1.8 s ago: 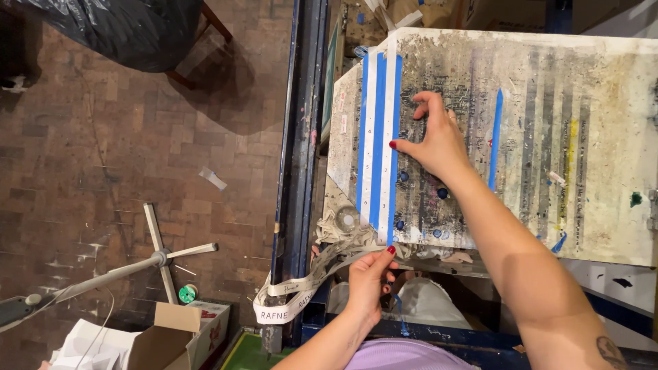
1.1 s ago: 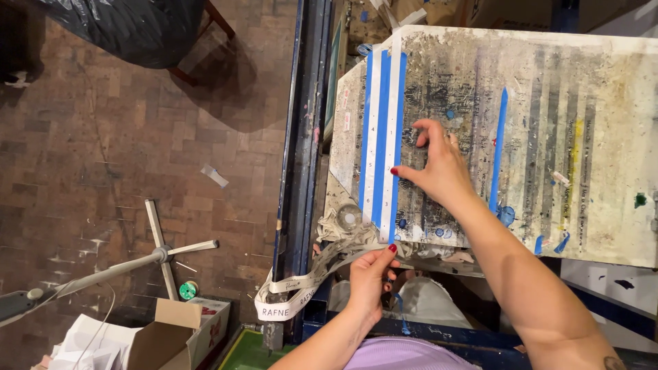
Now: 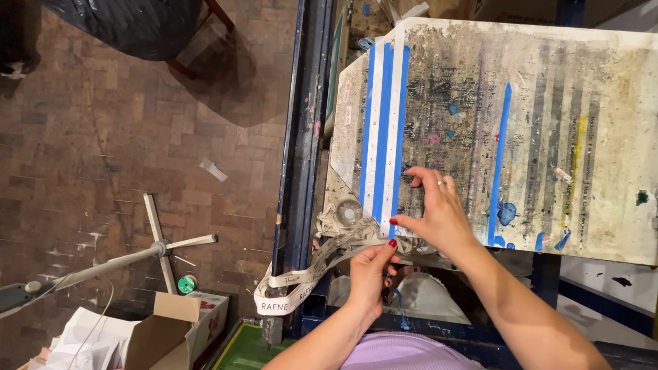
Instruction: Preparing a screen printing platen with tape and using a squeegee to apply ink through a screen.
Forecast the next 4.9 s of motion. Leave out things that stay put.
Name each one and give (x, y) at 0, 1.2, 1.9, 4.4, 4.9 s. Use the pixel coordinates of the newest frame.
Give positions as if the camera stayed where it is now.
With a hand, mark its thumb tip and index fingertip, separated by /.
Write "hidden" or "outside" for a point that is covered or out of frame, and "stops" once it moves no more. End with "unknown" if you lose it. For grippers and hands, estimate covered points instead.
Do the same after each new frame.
left hand: (394, 243)/(395, 251) (366, 264)/(373, 259) (363, 237)/(360, 214) (355, 225)/(360, 223) (360, 220)/(365, 221)
right hand: (393, 221)/(409, 175) (396, 233)/(399, 219) (422, 185)/(409, 168) unknown

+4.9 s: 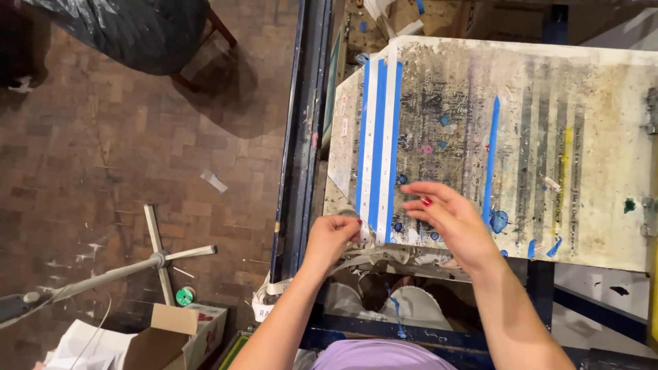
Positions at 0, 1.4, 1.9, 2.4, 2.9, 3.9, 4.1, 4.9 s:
white ribbon strip: (368, 147) (367, 158) (370, 157) (371, 158) (371, 157) (366, 150) (375, 151) (378, 136)
left hand: (361, 224)/(365, 224) (351, 251)/(368, 235) (353, 250)/(367, 239) (355, 249)/(367, 239) (356, 249)/(369, 239) (368, 178)/(369, 170) (384, 105)/(386, 100) (385, 62)/(364, 4)
right hand: (426, 201)/(411, 189) (369, 211)/(370, 201) (375, 209)/(380, 200) (375, 204)/(380, 196) (375, 204)/(380, 196) (374, 204)/(379, 195) (375, 205)/(379, 183) (378, 206)/(381, 162)

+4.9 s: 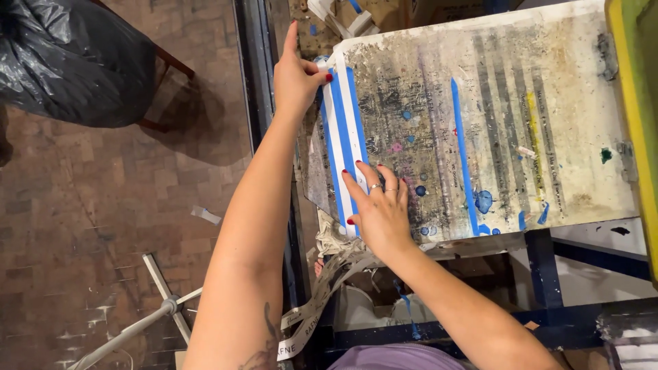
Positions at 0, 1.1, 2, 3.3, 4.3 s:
white ribbon strip: (353, 139) (353, 139) (352, 158) (356, 166) (355, 167)
left hand: (326, 74)/(290, 23) (341, 144)/(331, 80) (357, 289)/(358, 260) (374, 265)/(400, 261) (364, 274)/(383, 260)
right hand: (355, 217)/(346, 175) (362, 274)/(352, 247) (375, 265)/(367, 267) (383, 257)/(381, 257) (370, 213)/(372, 209)

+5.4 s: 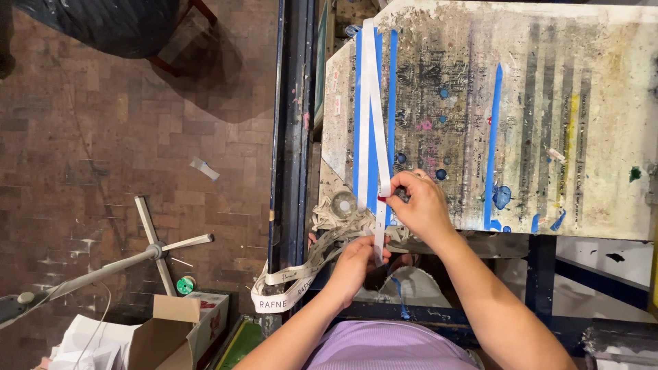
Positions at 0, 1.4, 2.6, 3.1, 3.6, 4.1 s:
white ribbon strip: (380, 139) (395, 111) (386, 119) (386, 116) (390, 122) (390, 122)
left hand: (370, 247)/(390, 240) (415, 27)/outside (392, 26)/outside (405, 47)/(397, 30) (376, 96)/(395, 20) (394, 180)/(382, 121)
right hand: (387, 196)/(390, 196) (386, 203)/(392, 187) (387, 207)/(387, 161) (392, 203)/(387, 152) (401, 201)/(367, 172) (377, 230)/(368, 197)

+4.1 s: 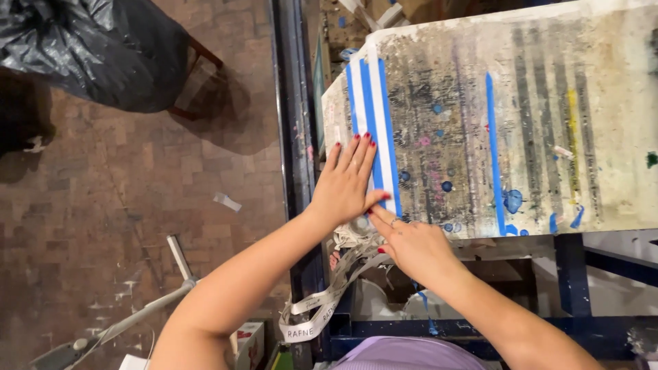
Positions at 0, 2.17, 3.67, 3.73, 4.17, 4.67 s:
yellow-green printing screen: hidden (607, 155) (471, 180) stops
metal squeegee: hidden hidden outside (629, 271) (380, 81) (377, 103)
left hand: (393, 198)/(374, 144) outside/(133, 343) unknown
right hand: (385, 248)/(373, 216) (648, 355)/(574, 340) outside outside (385, 96)/(389, 76) (375, 114)/(386, 89)

